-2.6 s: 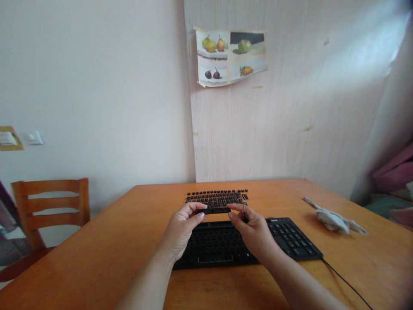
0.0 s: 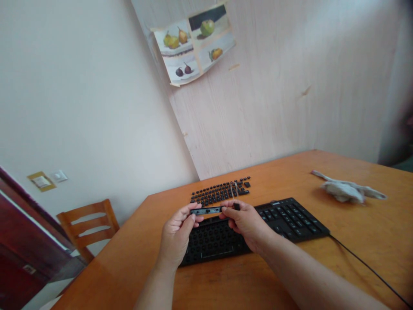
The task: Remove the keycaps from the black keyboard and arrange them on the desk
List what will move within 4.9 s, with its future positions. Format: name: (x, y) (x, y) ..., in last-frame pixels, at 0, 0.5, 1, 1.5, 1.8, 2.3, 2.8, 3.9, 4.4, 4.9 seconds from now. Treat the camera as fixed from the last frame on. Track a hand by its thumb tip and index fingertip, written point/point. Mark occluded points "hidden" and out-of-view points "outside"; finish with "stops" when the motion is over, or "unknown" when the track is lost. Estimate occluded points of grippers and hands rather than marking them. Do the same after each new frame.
left hand: (195, 215)/(196, 206) (193, 215)/(196, 207) (192, 214)/(195, 208) (195, 214)/(198, 211) (201, 218)/(198, 211) (199, 216)/(198, 214) (198, 216)/(197, 214) (196, 216)/(194, 215) (194, 215)/(194, 215) (188, 211)/(197, 210)
right hand: (223, 209)/(223, 206) (222, 209)/(223, 208) (222, 210)/(222, 209) (220, 211)/(221, 210) (218, 212)/(219, 211) (215, 211)/(219, 214) (218, 214)/(215, 214) (219, 215)/(216, 214) (218, 216)/(215, 209) (219, 207)/(220, 212)

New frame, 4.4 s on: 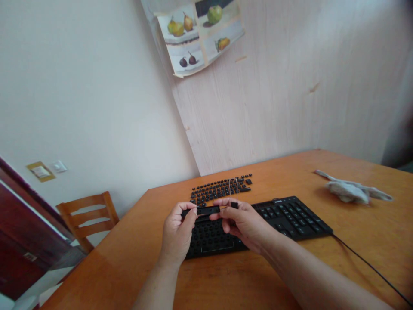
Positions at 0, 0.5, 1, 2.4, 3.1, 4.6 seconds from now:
black spacebar keycap: (204, 211) (206, 206) (206, 208) (209, 210) (209, 212) (218, 205)
wire keycap puller with black handle: (234, 205) (236, 203) (237, 203) (232, 212) (236, 214) (239, 192)
left hand: (195, 210)/(195, 210) (188, 205)/(198, 205) (188, 206)/(199, 205) (195, 209)/(198, 208) (192, 205)/(198, 209) (202, 209)/(202, 215)
right hand: (220, 212)/(216, 204) (220, 202)/(222, 208) (223, 199)/(226, 210) (222, 213)/(219, 207) (224, 216)/(224, 212) (234, 202)/(235, 199)

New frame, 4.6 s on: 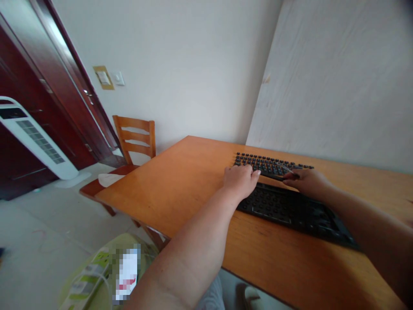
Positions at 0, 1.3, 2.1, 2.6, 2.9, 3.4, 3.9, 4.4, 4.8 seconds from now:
wire keycap puller with black handle: (296, 176) (289, 175) (285, 174) (285, 175) (285, 176) (286, 175) (286, 175) (326, 163) (370, 184)
left hand: (261, 172)/(252, 178) (244, 173)/(247, 173) stops
right hand: (284, 182)/(284, 180) (280, 180)/(279, 179) (279, 179)/(277, 178) (279, 180)/(276, 178) (279, 180)/(276, 178) (279, 179)/(276, 178) (279, 179)/(277, 177) (317, 159)/(310, 166) (372, 167)/(351, 179)

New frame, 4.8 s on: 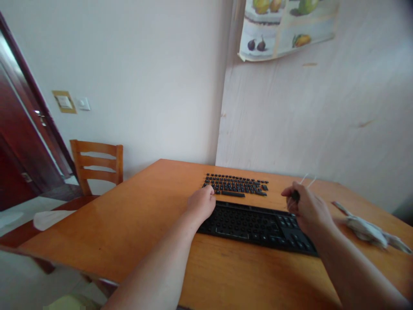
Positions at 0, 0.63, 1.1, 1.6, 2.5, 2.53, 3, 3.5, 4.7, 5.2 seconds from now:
wire keycap puller with black handle: (296, 195) (307, 188) (304, 188) (274, 200) (272, 211) (272, 211) (268, 217) (265, 219) (262, 219) (262, 217)
left hand: (209, 196)/(212, 195) (212, 195)/(215, 194) (232, 192)/(234, 192) (238, 204)/(239, 205) (241, 209)/(240, 207) stops
right hand: (294, 182)/(286, 192) (299, 182)/(293, 183) (291, 185)/(290, 185) (265, 200)/(264, 205) (263, 214)/(263, 217) (263, 215)/(263, 218) (261, 223)/(259, 223) (259, 227)/(256, 226) (259, 233)/(257, 228) (258, 229)/(257, 224)

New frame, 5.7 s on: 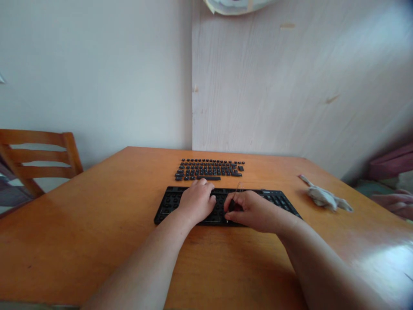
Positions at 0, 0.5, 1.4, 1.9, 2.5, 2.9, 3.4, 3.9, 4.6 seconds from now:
wire keycap puller with black handle: (232, 204) (231, 200) (233, 198) (243, 186) (239, 183) (244, 181) (241, 179) (234, 190) (247, 173)
small black keycap: (228, 222) (228, 222) (228, 219) (231, 204) (225, 190) (218, 187) (218, 186) (223, 192) (236, 176)
left hand: (214, 197)/(214, 192) (218, 198)/(215, 191) (222, 202)/(214, 192) (222, 202)/(214, 193) (225, 188)/(224, 188) (218, 187)/(218, 187) (218, 186)/(217, 185) (225, 188)/(221, 186) (199, 176)/(199, 178)
right hand: (230, 219)/(228, 215) (227, 213)/(226, 209) (227, 209)/(227, 207) (234, 190)/(236, 191) (229, 187)/(230, 185) (234, 182)/(233, 183) (237, 179)/(232, 185) (227, 195)/(222, 193) (239, 178)/(239, 178)

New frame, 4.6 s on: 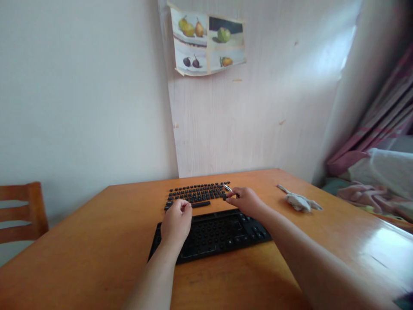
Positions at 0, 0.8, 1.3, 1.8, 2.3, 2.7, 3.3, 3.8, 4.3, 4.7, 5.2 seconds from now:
wire keycap puller with black handle: (234, 194) (219, 196) (218, 196) (218, 196) (246, 183) (279, 188) (285, 184) (274, 190) (261, 189) (256, 192) (239, 225)
small black keycap: (225, 198) (214, 203) stops
left hand: (190, 205)/(191, 208) (199, 216)/(199, 218) (199, 217)/(199, 218) (198, 217)/(199, 218) (200, 218)/(199, 218) (201, 218)/(199, 217) (202, 219)/(200, 217) (203, 219)/(200, 218) (202, 222)/(201, 219) stops
right hand: (228, 200)/(228, 199) (218, 204)/(217, 203) (217, 203)/(217, 203) (216, 201)/(217, 202) (238, 178)/(233, 185) (276, 178)/(267, 184) (281, 177)/(271, 184) (278, 178)/(264, 187) (264, 181)/(255, 185) (252, 192)/(249, 194) (236, 233)/(234, 234)

